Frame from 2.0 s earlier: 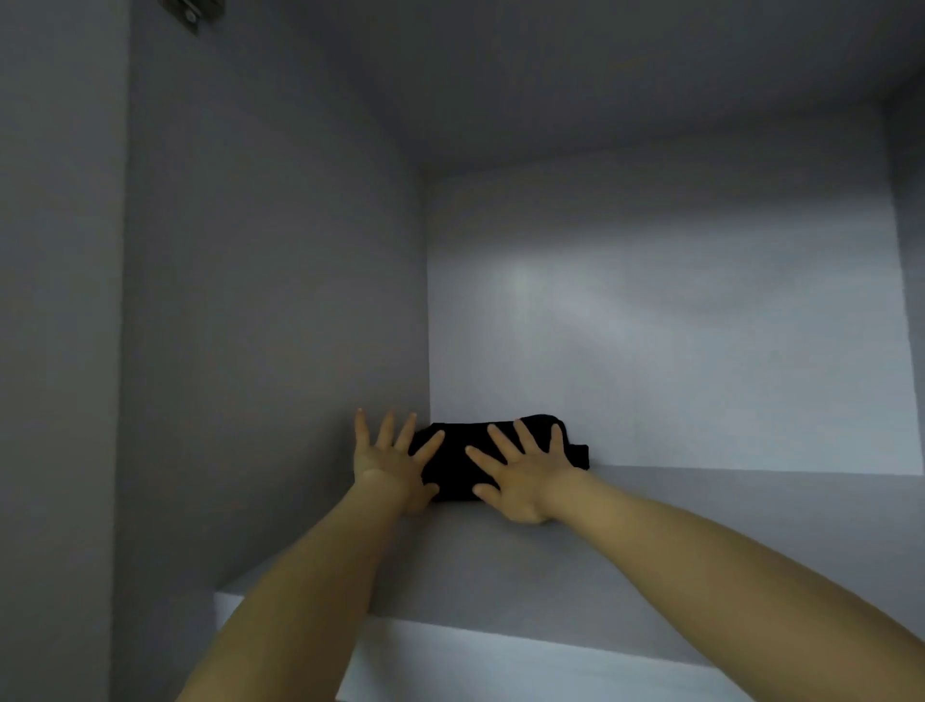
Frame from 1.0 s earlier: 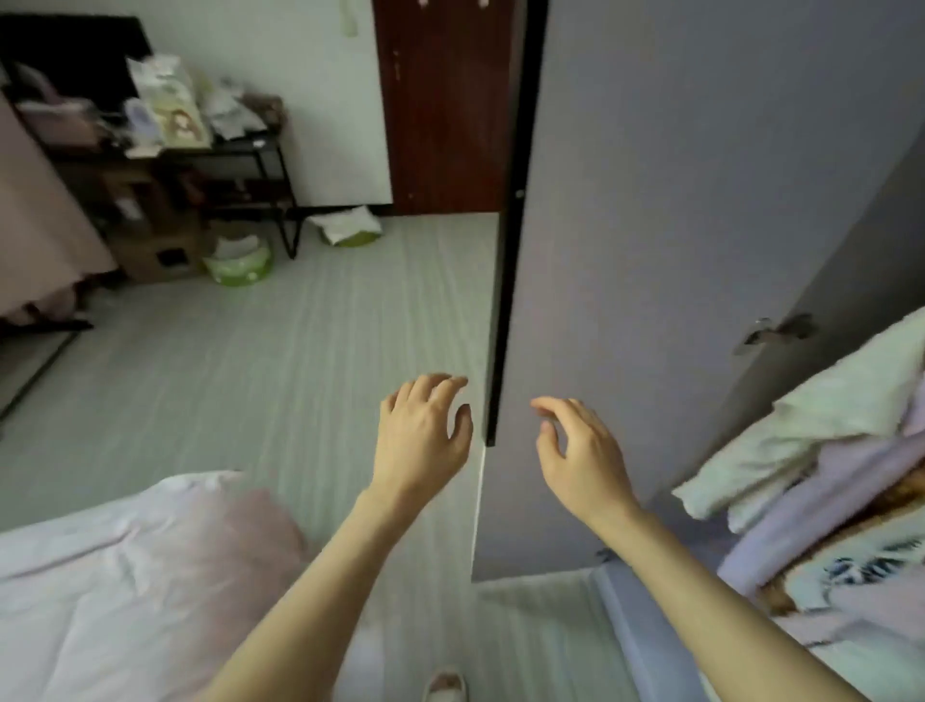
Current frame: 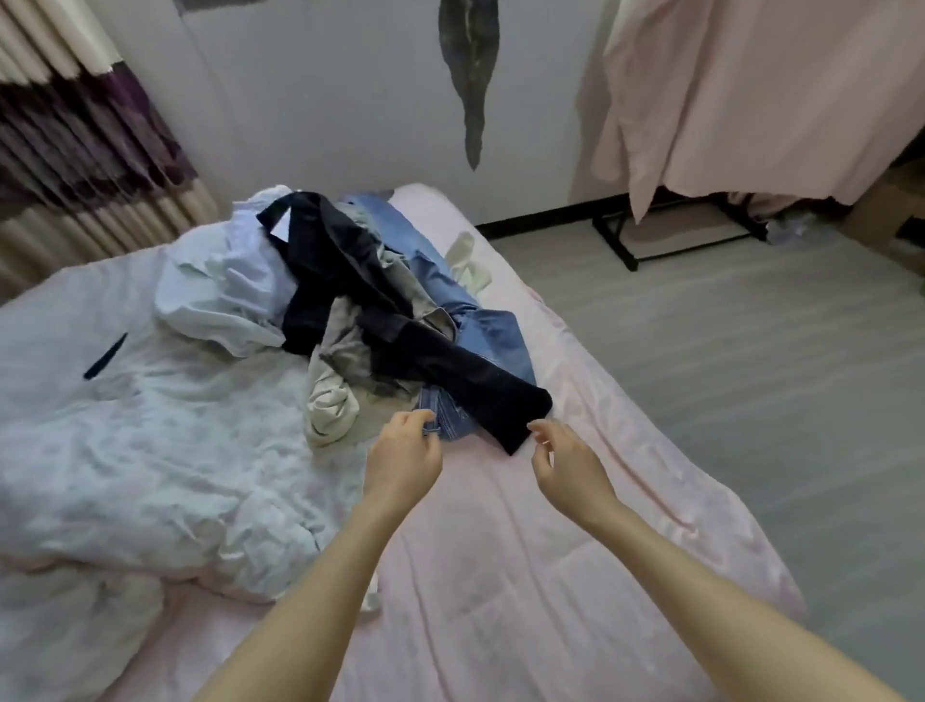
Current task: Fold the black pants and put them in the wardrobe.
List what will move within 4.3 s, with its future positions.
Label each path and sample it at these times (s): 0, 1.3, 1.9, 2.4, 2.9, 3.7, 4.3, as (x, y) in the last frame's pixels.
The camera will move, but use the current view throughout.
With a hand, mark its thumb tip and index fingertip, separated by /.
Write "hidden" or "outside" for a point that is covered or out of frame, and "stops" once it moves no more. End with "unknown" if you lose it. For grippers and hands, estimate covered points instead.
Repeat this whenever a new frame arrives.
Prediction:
black pants: (397, 333) (402, 424) (459, 488) (498, 519) (507, 509) outside hidden
left hand: (428, 433)/(429, 412) (423, 499)/(422, 474) (385, 588)/(383, 578) (467, 466)/(452, 440) (474, 439)/(477, 442) outside unknown
right hand: (541, 444)/(529, 422) (503, 544)/(491, 546) (548, 625)/(536, 612) (545, 488)/(555, 476) (531, 464)/(531, 468) outside unknown

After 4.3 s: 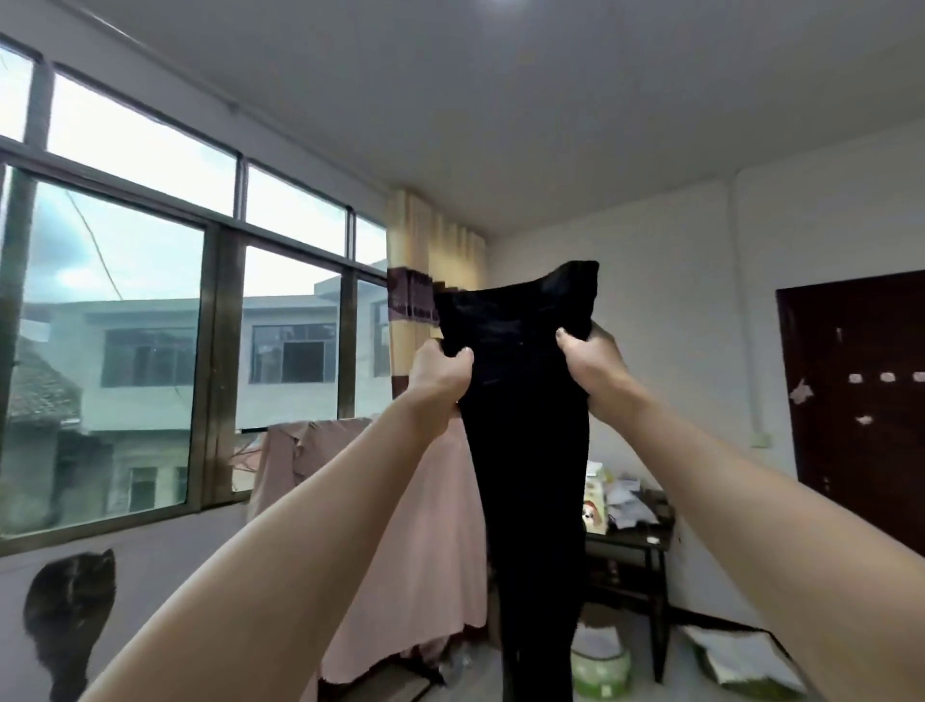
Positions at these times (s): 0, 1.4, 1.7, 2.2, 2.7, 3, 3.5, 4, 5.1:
black pants: (530, 456) outside outside outside outside outside hidden hidden hidden
left hand: (465, 353)/(464, 355) (469, 684)/(476, 633) (530, 671)/(500, 638) (483, 516)/(487, 506) (363, 491)/(369, 466) outside unknown
right hand: (557, 326)/(546, 325) (514, 666)/(490, 651) (526, 652)/(516, 633) (521, 517)/(526, 520) (406, 506)/(423, 515) outside unknown

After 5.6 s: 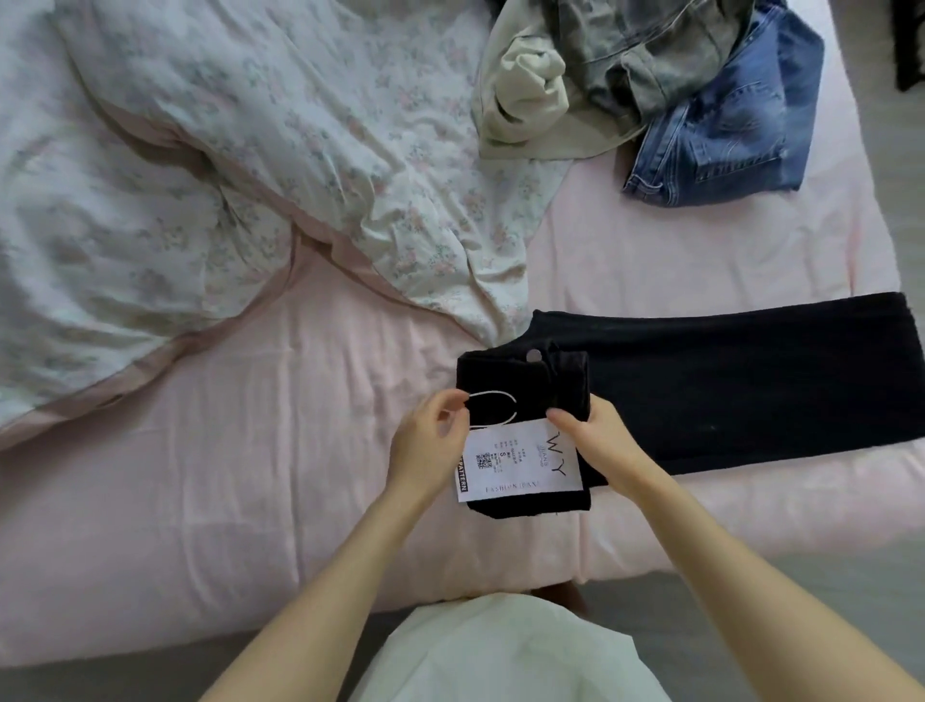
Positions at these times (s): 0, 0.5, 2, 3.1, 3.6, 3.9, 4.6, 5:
black pants: (672, 394) (733, 380) (826, 372) (825, 366) (737, 369) (682, 360) (767, 367) (731, 381)
left hand: (458, 406)/(471, 395) (573, 428)/(571, 379) (684, 332)/(687, 341) (767, 376)/(739, 345) (596, 373)/(570, 339) (557, 354)/(524, 328) (715, 373)/(693, 340) (708, 374)/(639, 326)
right hand: (547, 408)/(541, 406) (655, 373)/(683, 337) (679, 440)/(697, 390) (840, 395)/(847, 366) (727, 415)/(712, 376) (647, 402)/(625, 385) (847, 374)/(841, 366) (814, 388)/(836, 364)

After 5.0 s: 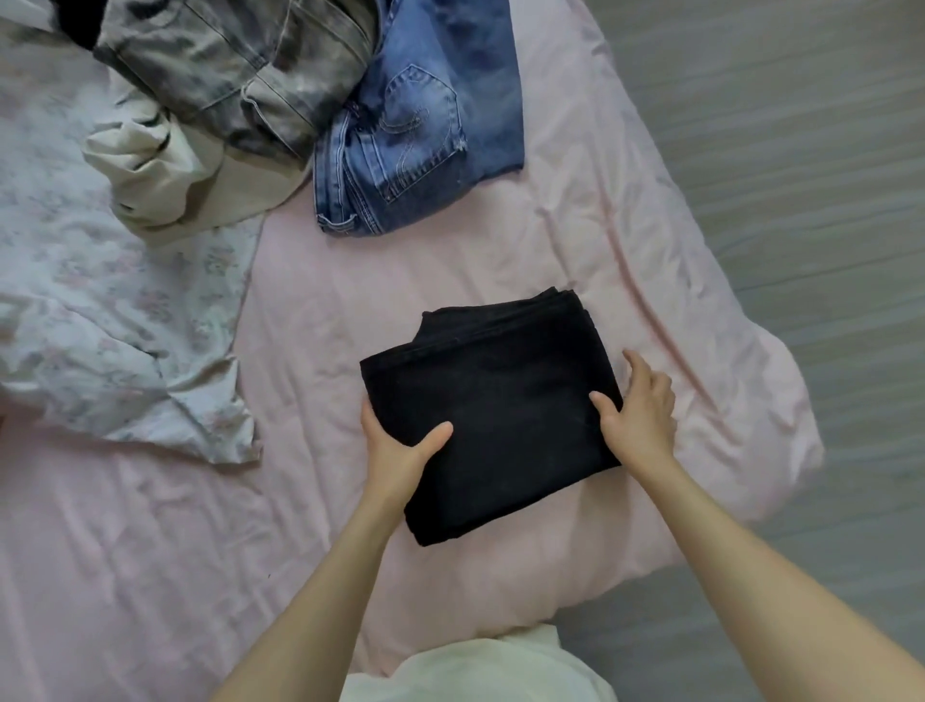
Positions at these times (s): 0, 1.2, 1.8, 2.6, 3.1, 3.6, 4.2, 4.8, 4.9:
black pants: (494, 415) (490, 419) (483, 412) (501, 455) outside hidden hidden hidden hidden
left hand: (448, 425)/(375, 384) (457, 381)/(437, 315) (466, 415)/(434, 337) (475, 441)/(470, 378) outside unknown
right hand: (598, 391)/(622, 354) (538, 395)/(557, 347) (509, 444)/(550, 396) (544, 485)/(559, 450) outside unknown

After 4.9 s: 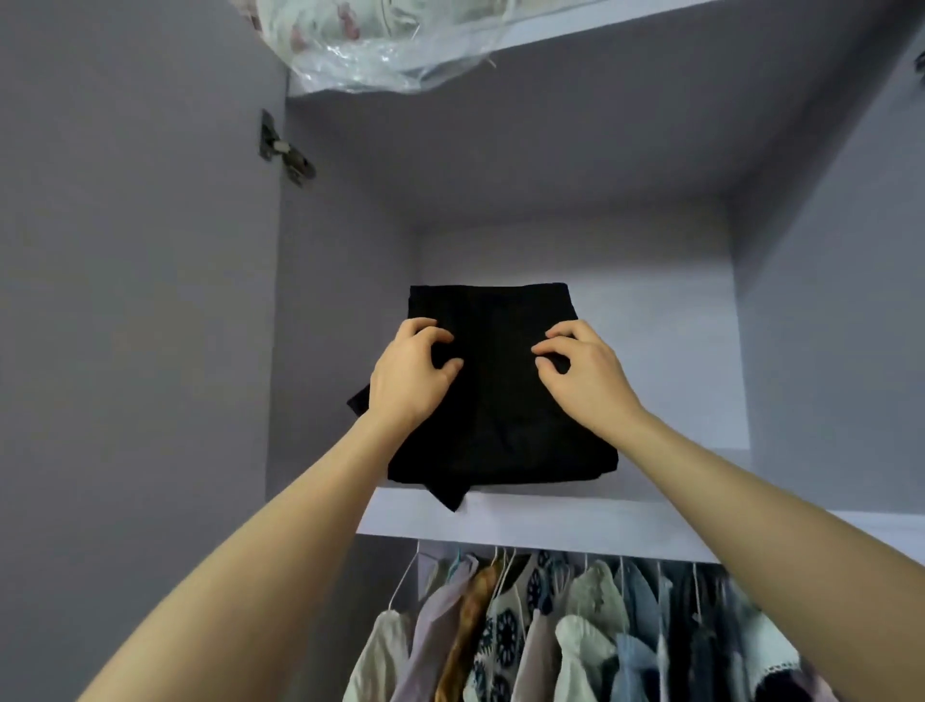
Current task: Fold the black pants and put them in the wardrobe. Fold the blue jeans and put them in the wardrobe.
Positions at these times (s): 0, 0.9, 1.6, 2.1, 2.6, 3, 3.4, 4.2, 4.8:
black pants: (496, 388) (454, 432) (451, 416) (457, 426) (457, 426) hidden hidden hidden hidden
left hand: (459, 354)/(449, 329) (439, 405)/(435, 403) (442, 436)/(447, 407) (403, 473)/(398, 438) outside unknown
right hand: (540, 356)/(531, 351) (478, 401)/(477, 409) (460, 448)/(463, 415) (444, 470)/(434, 456) outside unknown

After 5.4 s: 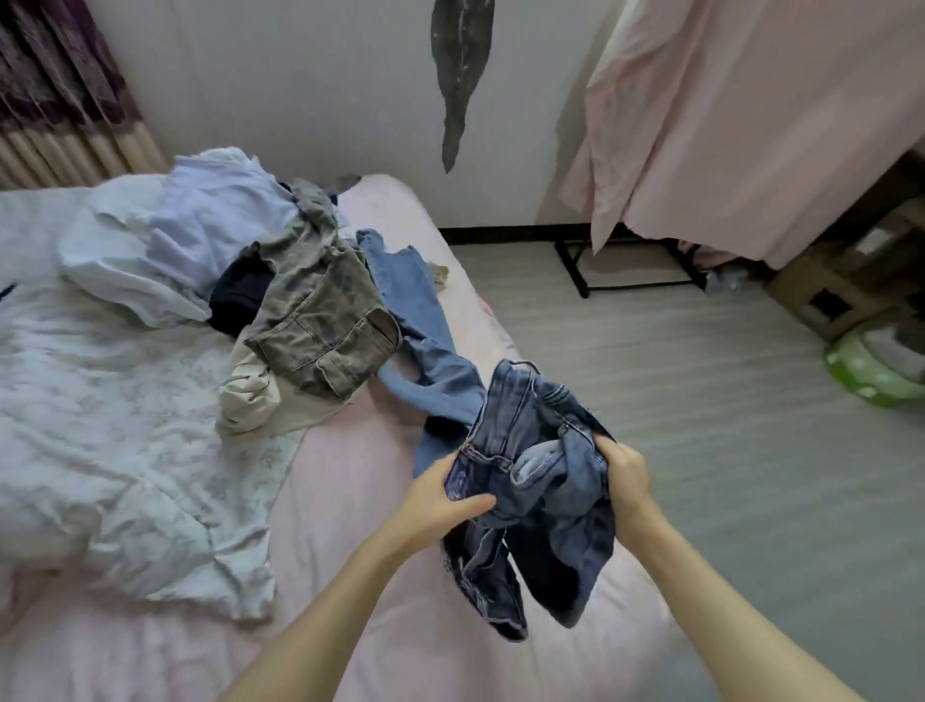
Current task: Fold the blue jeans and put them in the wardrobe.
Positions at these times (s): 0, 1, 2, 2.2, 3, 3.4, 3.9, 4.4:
blue jeans: (513, 470) (694, 549) outside outside outside hidden outside outside
left hand: (497, 494)/(489, 466) (855, 466)/(826, 476) outside outside unknown
right hand: (581, 438)/(568, 450) outside unknown

